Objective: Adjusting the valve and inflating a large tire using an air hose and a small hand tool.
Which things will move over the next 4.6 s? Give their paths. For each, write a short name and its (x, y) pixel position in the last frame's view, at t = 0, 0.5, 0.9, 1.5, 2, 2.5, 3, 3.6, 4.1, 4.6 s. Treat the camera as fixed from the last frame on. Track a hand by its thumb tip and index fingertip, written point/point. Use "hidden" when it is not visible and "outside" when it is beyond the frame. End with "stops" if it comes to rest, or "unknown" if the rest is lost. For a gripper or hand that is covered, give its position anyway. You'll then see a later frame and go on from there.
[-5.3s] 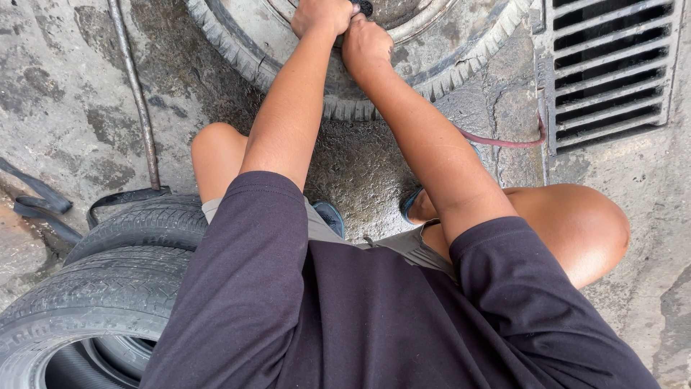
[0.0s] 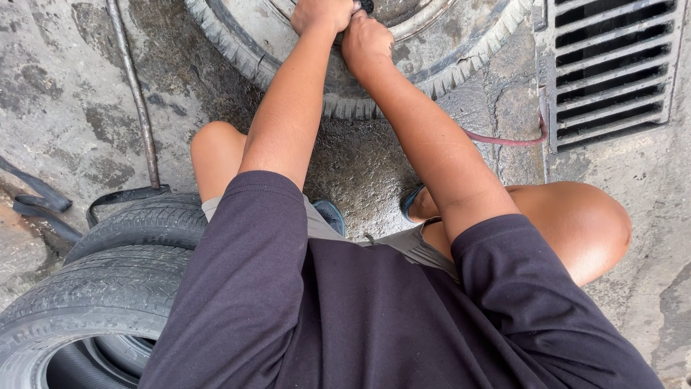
right hand: (357, 31)/(361, 23) (358, 33)/(363, 23) (357, 35)/(361, 27) (347, 29)/(353, 23) (355, 28)/(360, 26) (361, 17)/(372, 7) (360, 20)/(368, 12) (359, 23)/(368, 15) (359, 28)/(363, 29) (363, 29)/(369, 30)

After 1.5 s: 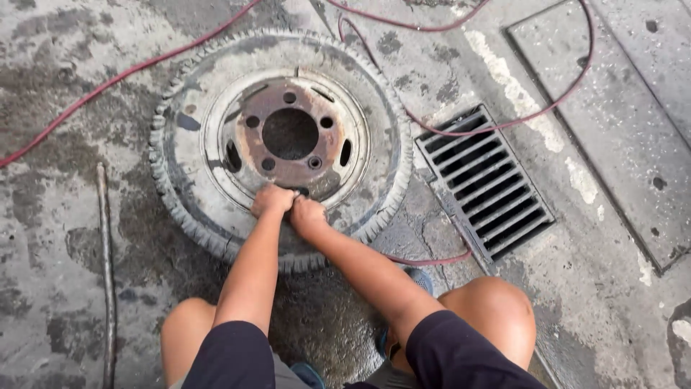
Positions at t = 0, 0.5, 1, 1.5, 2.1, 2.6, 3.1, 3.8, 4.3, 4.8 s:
left hand: (285, 193)/(279, 195) (293, 195)/(282, 193) (293, 187)/(281, 188) (294, 187)/(282, 188) (290, 193)/(282, 190) (293, 191)/(280, 191) (302, 192)/(290, 197) (291, 193)/(280, 198) stops
right hand: (297, 206)/(301, 201) (303, 204)/(307, 202) (306, 197)/(313, 189) (305, 199)/(310, 193) (305, 200)/(311, 195) (306, 204)/(309, 204) (309, 204)/(314, 203) (297, 208)/(301, 207) (295, 207)/(299, 199) (301, 209)/(306, 203)

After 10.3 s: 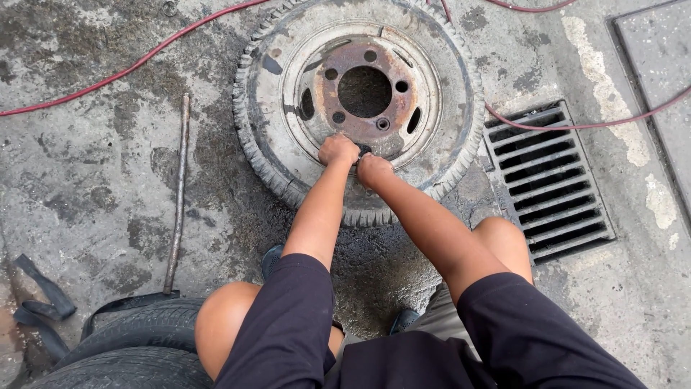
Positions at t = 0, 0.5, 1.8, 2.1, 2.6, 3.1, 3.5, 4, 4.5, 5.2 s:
right hand: (365, 163)/(371, 163) (366, 163)/(373, 164) (357, 161)/(359, 166) (359, 161)/(361, 162) (356, 159)/(359, 161) (356, 161)/(359, 163) (359, 162)/(363, 164) (361, 161)/(367, 162) (364, 160)/(373, 159) (358, 150)/(371, 158)

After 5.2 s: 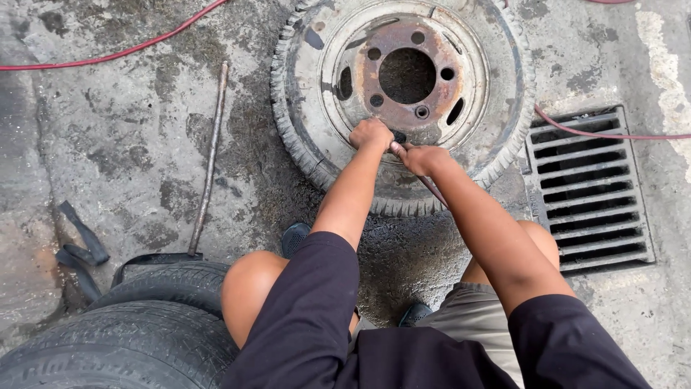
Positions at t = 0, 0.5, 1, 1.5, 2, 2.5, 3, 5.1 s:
right hand: (393, 144)/(405, 153) (393, 165)/(421, 164) (413, 148)/(424, 149) (396, 158)/(409, 151) (393, 152)/(404, 153) (396, 153)/(402, 154) (397, 154)/(401, 154) outside

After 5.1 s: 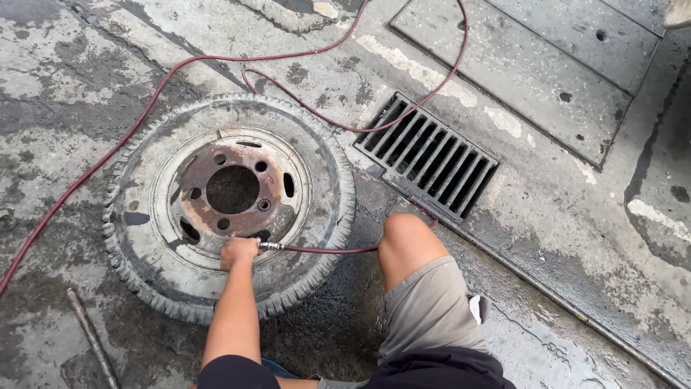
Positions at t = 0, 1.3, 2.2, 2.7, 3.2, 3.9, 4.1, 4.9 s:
right hand: (632, 249)/(633, 249) (276, 246)/(282, 243) stops

